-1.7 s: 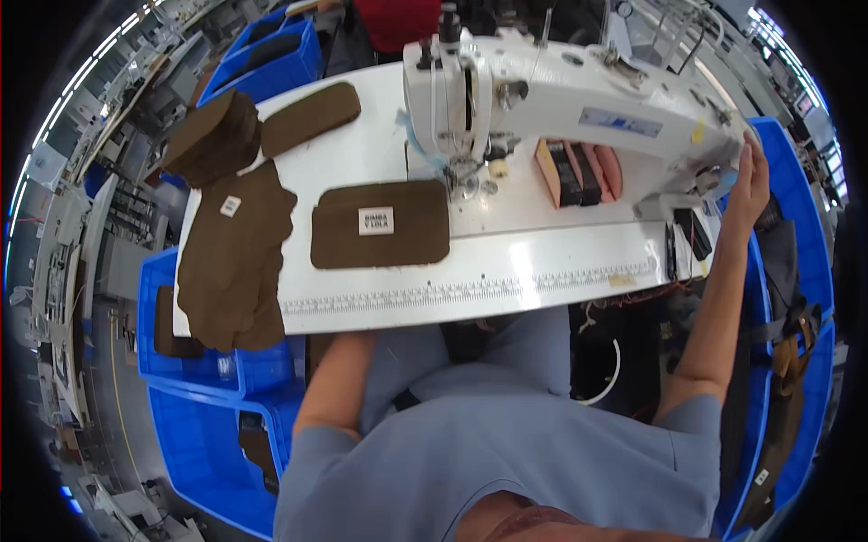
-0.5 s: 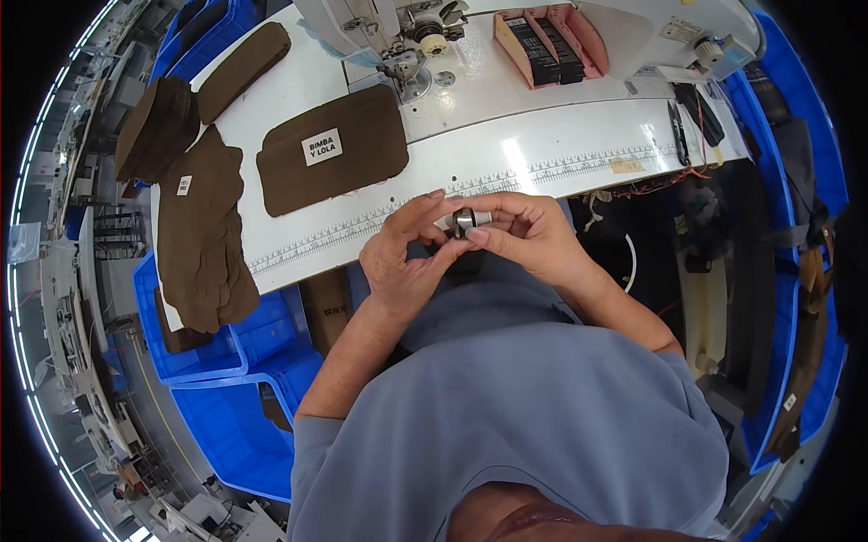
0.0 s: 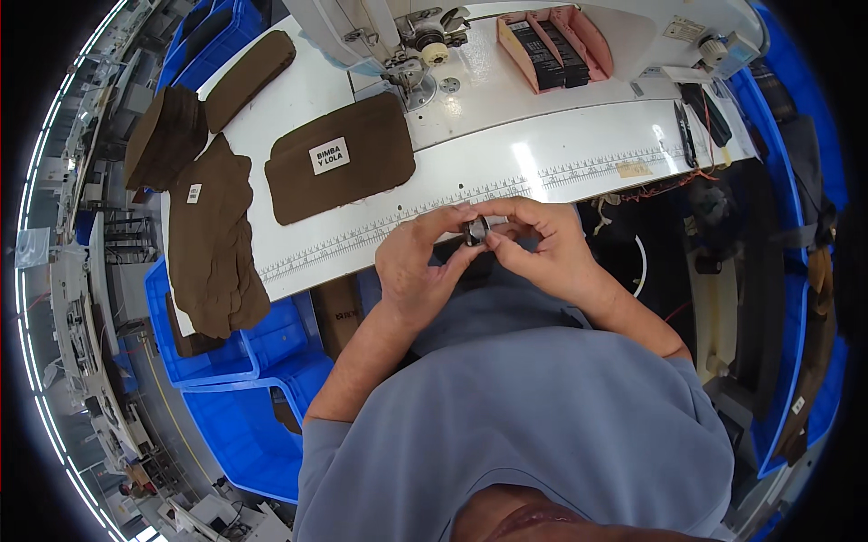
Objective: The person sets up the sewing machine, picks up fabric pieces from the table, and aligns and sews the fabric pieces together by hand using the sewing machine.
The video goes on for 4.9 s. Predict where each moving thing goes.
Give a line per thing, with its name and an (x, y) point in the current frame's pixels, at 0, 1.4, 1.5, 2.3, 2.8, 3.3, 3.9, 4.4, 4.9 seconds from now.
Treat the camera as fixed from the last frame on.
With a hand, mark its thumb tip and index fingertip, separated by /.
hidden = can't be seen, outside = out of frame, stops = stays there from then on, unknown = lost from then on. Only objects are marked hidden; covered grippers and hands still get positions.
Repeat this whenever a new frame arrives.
metal bobbin case: (475, 232) (459, 200) (456, 201) (445, 220) (430, 218) (438, 185) (454, 212) (427, 202) (415, 234)
small round thread bobbin: (481, 229) (534, 185) (534, 186) (517, 188) (497, 192) (506, 182) (516, 201) (557, 131) (629, 122)
left hand: (478, 243)/(453, 203) (493, 212)/(483, 173) (504, 209)/(488, 171) (478, 198)/(473, 198) (460, 198)/(453, 198) (463, 183)/(470, 183) (471, 208)/(470, 201) (444, 191)/(444, 191) (436, 220)/(432, 223)
right hand: (491, 241)/(474, 207) (538, 189)/(522, 177) (535, 192)/(522, 177) (518, 200)/(513, 176) (501, 198)/(499, 182) (497, 199)/(500, 177) (505, 220)/(513, 196) (561, 133)/(542, 124) (641, 126)/(617, 114)

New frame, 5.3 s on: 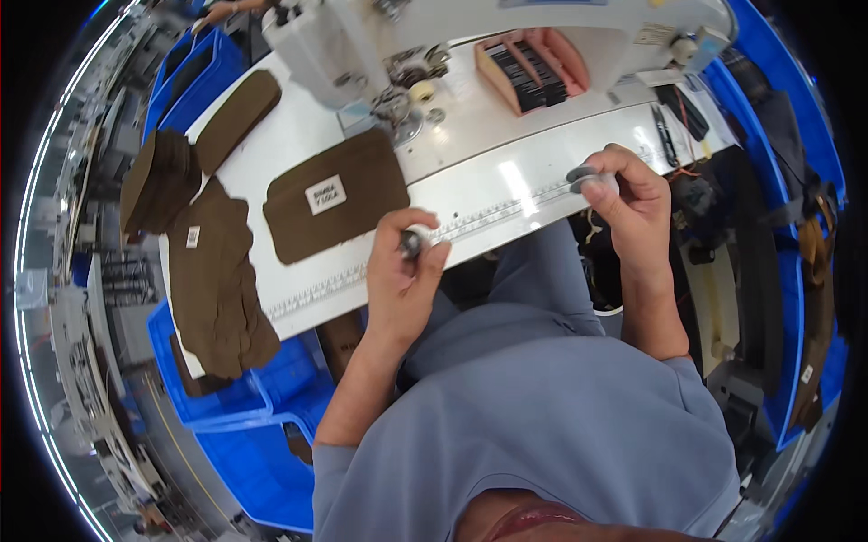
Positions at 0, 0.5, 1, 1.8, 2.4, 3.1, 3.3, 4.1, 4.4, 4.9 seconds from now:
metal bobbin case: (411, 244) (453, 245) (460, 250) (451, 238) (458, 269) (459, 344) hidden hidden hidden hidden
small round thread bobbin: (583, 176) (465, 257) (465, 255) (452, 240) (458, 268) hidden hidden hidden hidden hidden
left hand: (445, 245)/(434, 221) (458, 269)/(462, 215) (468, 272)/(471, 211) (452, 245)/(452, 222) (461, 277)/(468, 257) (453, 349)/(459, 337) (383, 310)/(382, 297) (339, 165)/(342, 147) (356, 132)/(362, 115) (378, 132)/(383, 116)
right hand: (576, 188)/(578, 169) (470, 271)/(477, 249) (471, 257)/(488, 242) (495, 227)/(498, 225) (504, 256)/(504, 251) (460, 312)/(455, 304) (487, 302)/(489, 299) (506, 200)/(511, 181) stops

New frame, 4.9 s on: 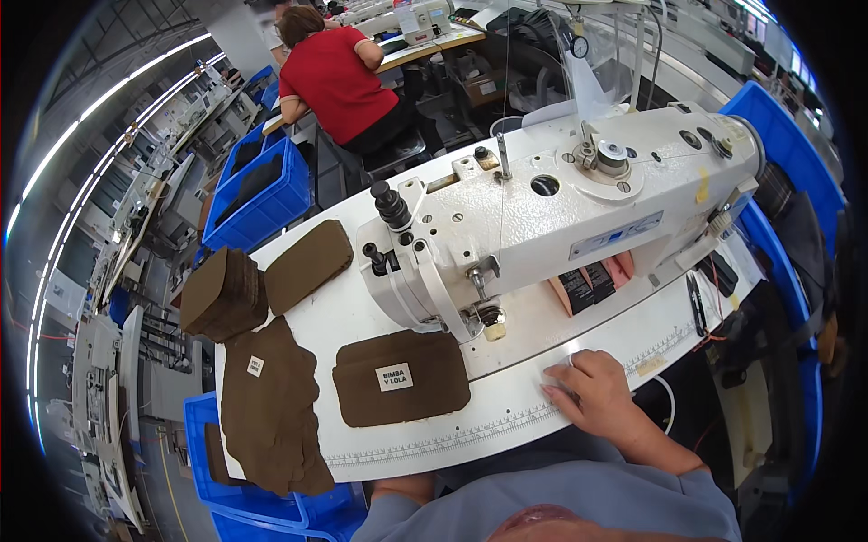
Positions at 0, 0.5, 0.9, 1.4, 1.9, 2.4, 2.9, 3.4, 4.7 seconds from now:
brown fabric panel with BIMBA Y LOLA label: (401, 378) (401, 378) (401, 378) (399, 377) (406, 368) (407, 368) (409, 363) (401, 366) (405, 353)
left hand: (442, 307)/(447, 290) (465, 330)/(471, 314) (483, 441)/(487, 424) (459, 403)/(459, 370) (466, 385)/(457, 342) (470, 379)/(452, 337) (470, 377)/(457, 335) (461, 375)/(450, 335) (451, 384)/(461, 371)
right hand: (550, 393)/(554, 376) (550, 395)/(555, 378) (555, 385)/(557, 370) (536, 397)/(532, 378) (483, 387)/(475, 353) (480, 383)/(474, 342) (481, 380)/(479, 336) (468, 381)/(474, 337) (483, 373)/(488, 363)

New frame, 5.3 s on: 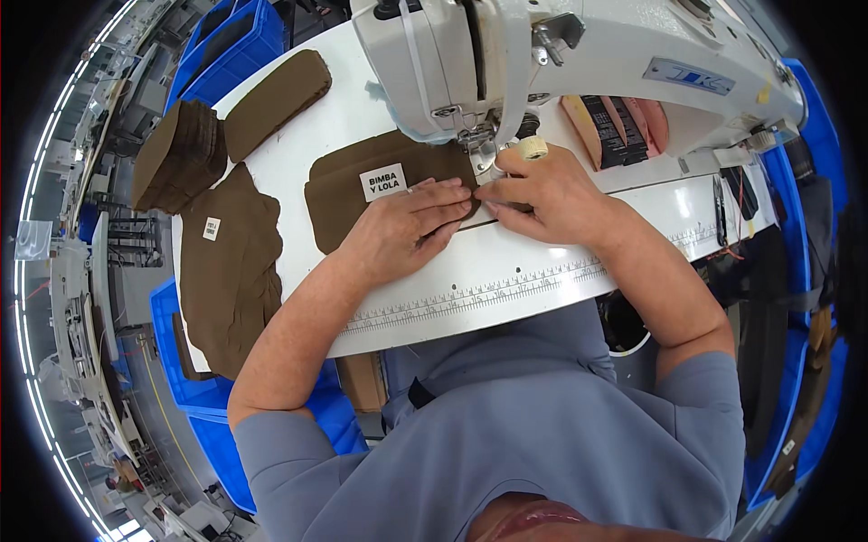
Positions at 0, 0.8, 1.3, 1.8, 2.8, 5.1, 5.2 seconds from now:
brown fabric panel with BIMBA Y LOLA label: (391, 186) (379, 184) (407, 224) (429, 228) (431, 216) (436, 222) (436, 222)
left hand: (446, 226)/(466, 207) (455, 184)/(457, 159) (470, 187)/(452, 157) (494, 204)/(457, 156) (457, 277)/(460, 271) (469, 299)/(478, 290) (470, 299)/(477, 290)
right hand: (499, 211)/(492, 196) (498, 189)/(490, 168) (499, 182)/(493, 169) (499, 181)/(493, 167) (502, 272)/(498, 259) (517, 313)/(514, 301) (516, 314)/(514, 302)

